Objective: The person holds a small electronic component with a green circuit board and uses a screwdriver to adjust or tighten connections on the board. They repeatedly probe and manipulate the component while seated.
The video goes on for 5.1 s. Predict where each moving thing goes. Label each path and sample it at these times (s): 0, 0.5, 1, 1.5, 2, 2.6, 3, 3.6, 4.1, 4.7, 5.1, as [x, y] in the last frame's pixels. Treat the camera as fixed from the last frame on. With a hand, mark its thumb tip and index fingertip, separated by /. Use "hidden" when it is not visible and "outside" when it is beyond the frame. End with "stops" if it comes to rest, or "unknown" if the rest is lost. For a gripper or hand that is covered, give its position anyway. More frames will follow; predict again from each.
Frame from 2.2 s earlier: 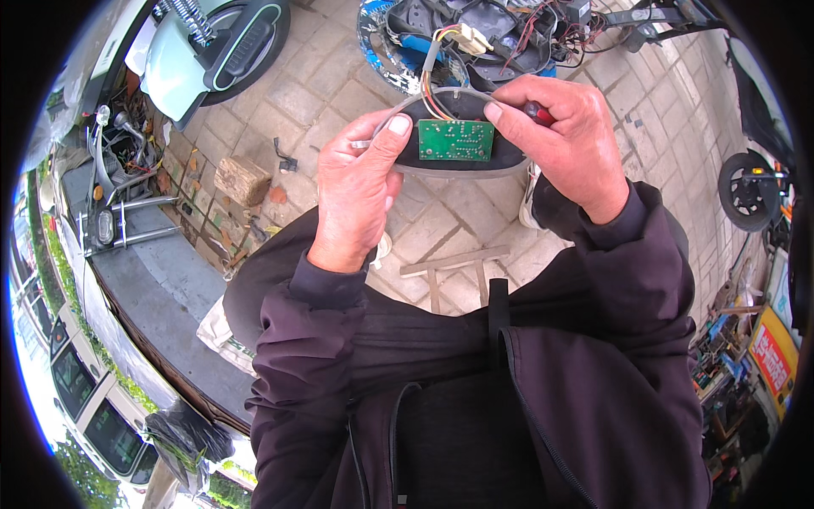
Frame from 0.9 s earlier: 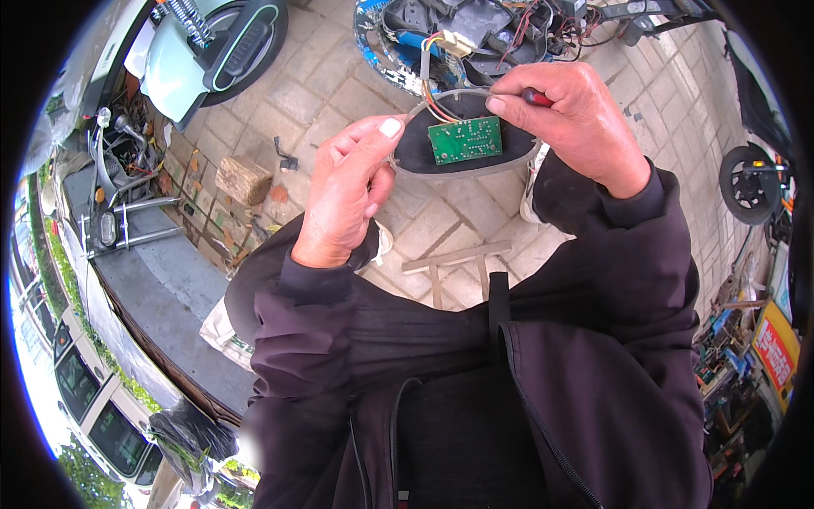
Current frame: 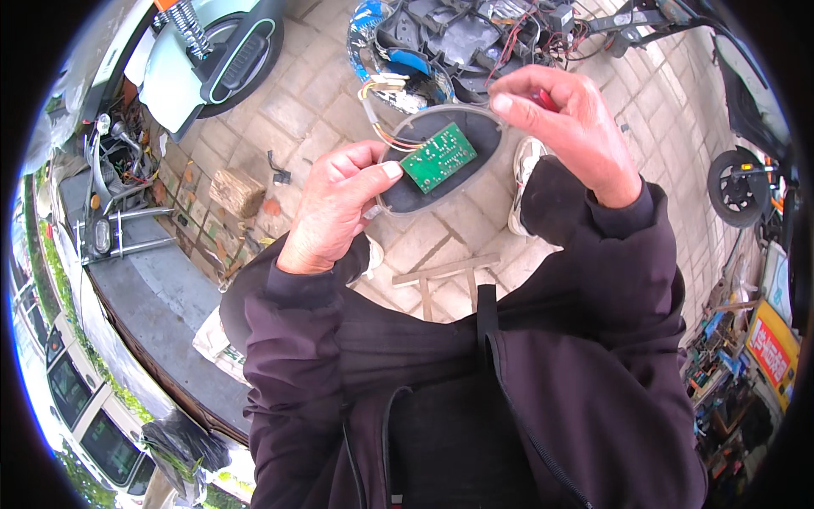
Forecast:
oval gray panel with green circuit board and wires: [436, 158] [436, 150] [436, 147] [438, 145] [445, 146] [458, 135] [461, 132] [443, 125] [378, 90] [381, 87] [385, 91]
red-handled screwdriver: [543, 99] [524, 105] [530, 101] [527, 105] hidden hidden hidden [532, 97] [509, 151] [428, 203] hidden
left hand: [396, 168]/[411, 159] [395, 164]/[406, 156] [398, 158]/[410, 146] [405, 157]/[418, 145] [422, 179]/[431, 162] [425, 175]/[436, 173] [428, 173]/[433, 173] [410, 166]/[424, 158] [368, 135]/[394, 130] [378, 133]/[412, 125] [390, 140]/[408, 127]
right hand: [495, 105]/[500, 105] [487, 118]/[484, 107] [495, 112]/[488, 105] [494, 109]/[487, 91] [501, 110]/[501, 93] [508, 104]/[504, 87] [510, 103]/[508, 88] [503, 90]/[504, 76] [530, 84]/[509, 124] [409, 187]/[404, 181] [405, 184]/[410, 184]

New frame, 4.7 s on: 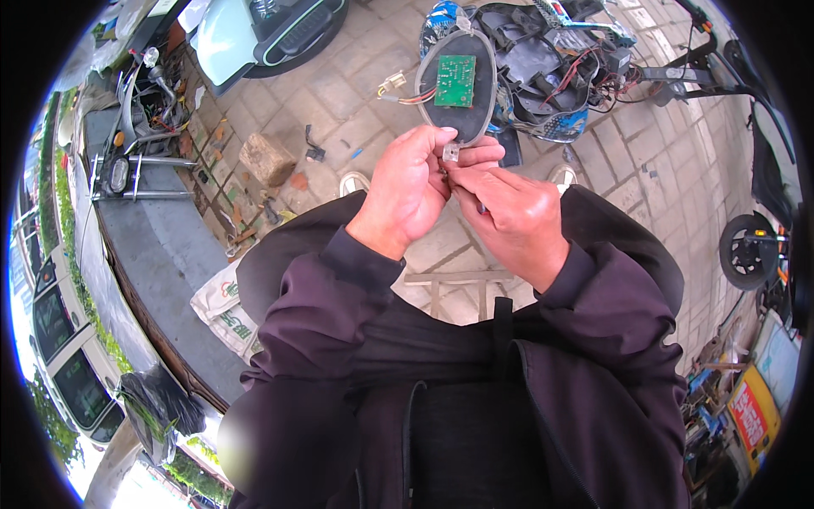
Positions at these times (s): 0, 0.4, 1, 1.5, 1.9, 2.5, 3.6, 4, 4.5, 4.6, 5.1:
oval gray panel with green circuit board and wires: [455, 87] [460, 91] [469, 94] [455, 92] [462, 95] [463, 97] [524, 150] [529, 159] stops
red-handled screwdriver: [481, 206] hidden hidden hidden [470, 213] [491, 202] [568, 146] [560, 147] [560, 146] [557, 147] [554, 150]
left hand: [445, 129]/[475, 130] [454, 139]/[472, 131] [460, 143]/[475, 135] [452, 140]/[473, 134] [456, 142]/[478, 141] [459, 140]/[476, 142] [497, 182]/[508, 177] [499, 193]/[512, 180] [498, 196]/[511, 187] [500, 197]/[512, 187] [497, 196]/[505, 196]
right hand: [465, 188]/[463, 181] [458, 184]/[465, 185] [465, 190]/[455, 177] [467, 196]/[455, 177] [467, 192]/[466, 187] [466, 192]/[462, 182] [539, 140]/[539, 129] [535, 142]/[534, 133] [529, 141]/[534, 133] [528, 143]/[534, 134] [527, 146]/[528, 138]

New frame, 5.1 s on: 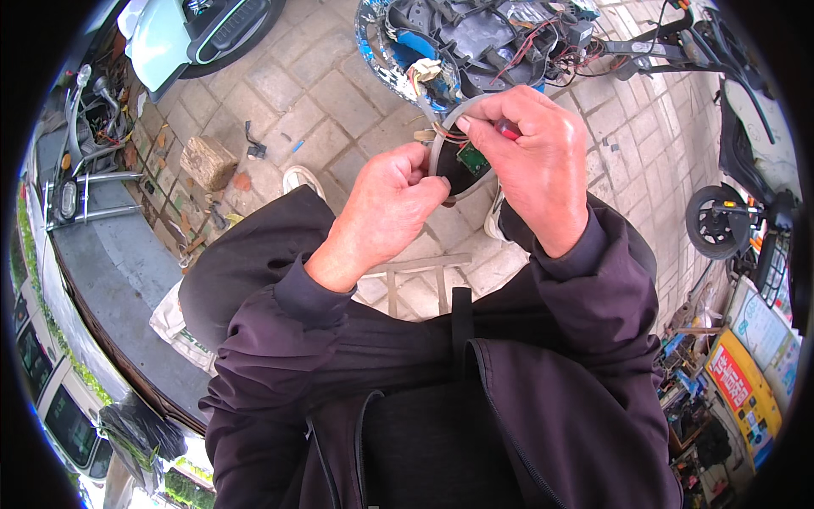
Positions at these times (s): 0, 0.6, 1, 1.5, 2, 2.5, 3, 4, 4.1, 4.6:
red-handled screwdriver: [507, 130] [507, 130] [577, 137] [546, 114] [542, 113] [541, 114] [539, 113] [538, 117] [538, 117] [528, 123]
left hand: [444, 185]/[453, 184] [444, 185]/[452, 187] [444, 181]/[454, 188] [441, 172]/[452, 175] [443, 172]/[454, 175] [444, 173]/[456, 177] [443, 177]/[451, 182] [441, 173]/[448, 177] [441, 174]/[447, 178] [437, 175]/[434, 182]
right hand: [476, 127]/[477, 118] [482, 126]/[478, 113] [581, 73]/[556, 86] [539, 110]/[548, 101] [530, 108]/[540, 101] [532, 105]/[538, 100] [529, 109]/[537, 103] [526, 117]/[538, 106] [525, 118]/[538, 107] [512, 128]/[527, 114]

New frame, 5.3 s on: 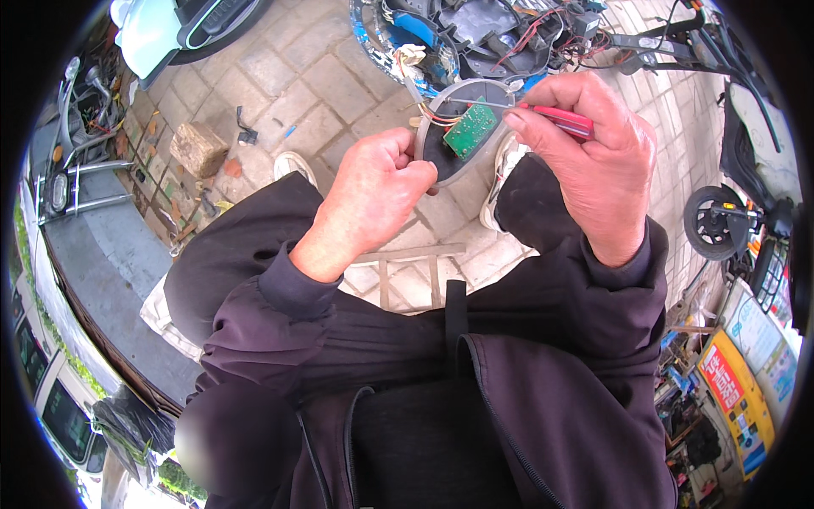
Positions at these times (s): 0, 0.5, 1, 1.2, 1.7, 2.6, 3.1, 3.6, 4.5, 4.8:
right hand: [517, 118]/[539, 103] [511, 117]/[529, 105] [500, 121]/[533, 122] [505, 116]/[545, 128] [511, 112]/[529, 106] [514, 111]/[541, 118] [520, 108]/[543, 104] [515, 111]/[543, 107] [515, 101]/[522, 85] [502, 103]/[526, 104]

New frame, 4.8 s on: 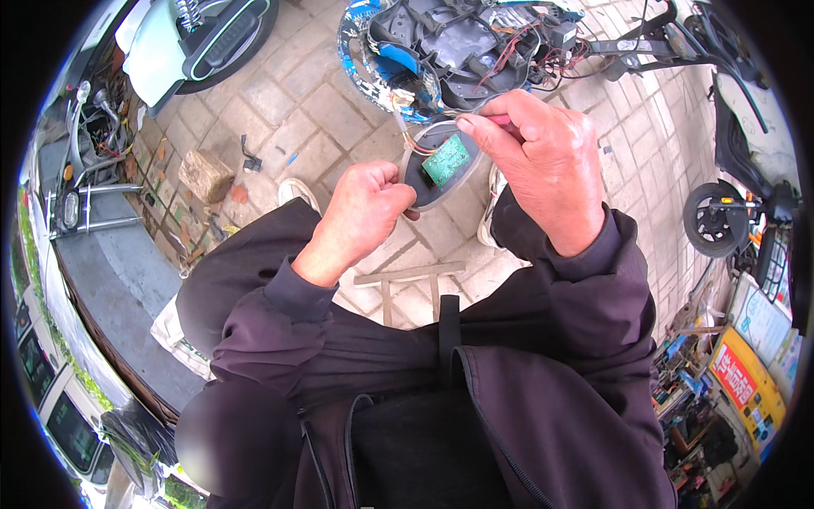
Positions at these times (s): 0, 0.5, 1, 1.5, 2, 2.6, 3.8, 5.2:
oval gray panel with green circuit board and wires: [444, 163] [435, 126] [445, 133] [432, 145] [430, 139] [408, 149] [415, 172] [397, 192]
red-handled screwdriver: [486, 121] [566, 120] [561, 117] [555, 112] [546, 107] [466, 112] [466, 133] hidden
left hand: [408, 193]/[412, 200] [400, 169]/[409, 171] [411, 171]/[421, 172] [396, 165]/[410, 147] [393, 157]/[410, 137] [379, 163]/[385, 133] [396, 177]/[404, 165] [381, 195]/[381, 183]
right hand: [470, 124]/[493, 122] [577, 86]/[558, 71] [481, 102]/[474, 114] [471, 117]/[457, 126] [573, 47]/[542, 50] [474, 124]/[470, 101] [470, 149]/[469, 130] [442, 177]/[448, 176]

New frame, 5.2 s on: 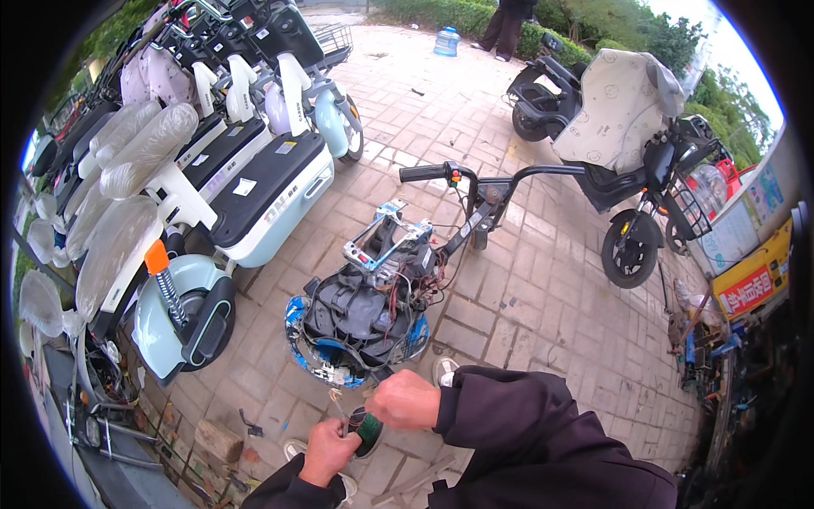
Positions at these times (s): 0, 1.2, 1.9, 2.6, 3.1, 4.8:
oval gray panel with green circuit board and wires: [364, 431] [366, 436] [343, 391] [353, 395] [353, 396] [322, 386]
left hand: [354, 437]/[352, 429] [358, 441]/[350, 438] [330, 407]/[329, 388] [338, 414]/[334, 392] [341, 414]/[339, 395] [323, 415]/[329, 414]
right hand: [381, 414]/[385, 412] [385, 418]/[386, 415] [367, 360]/[386, 365] [370, 365]/[370, 367] [369, 366]/[372, 370] [357, 355]/[363, 355]

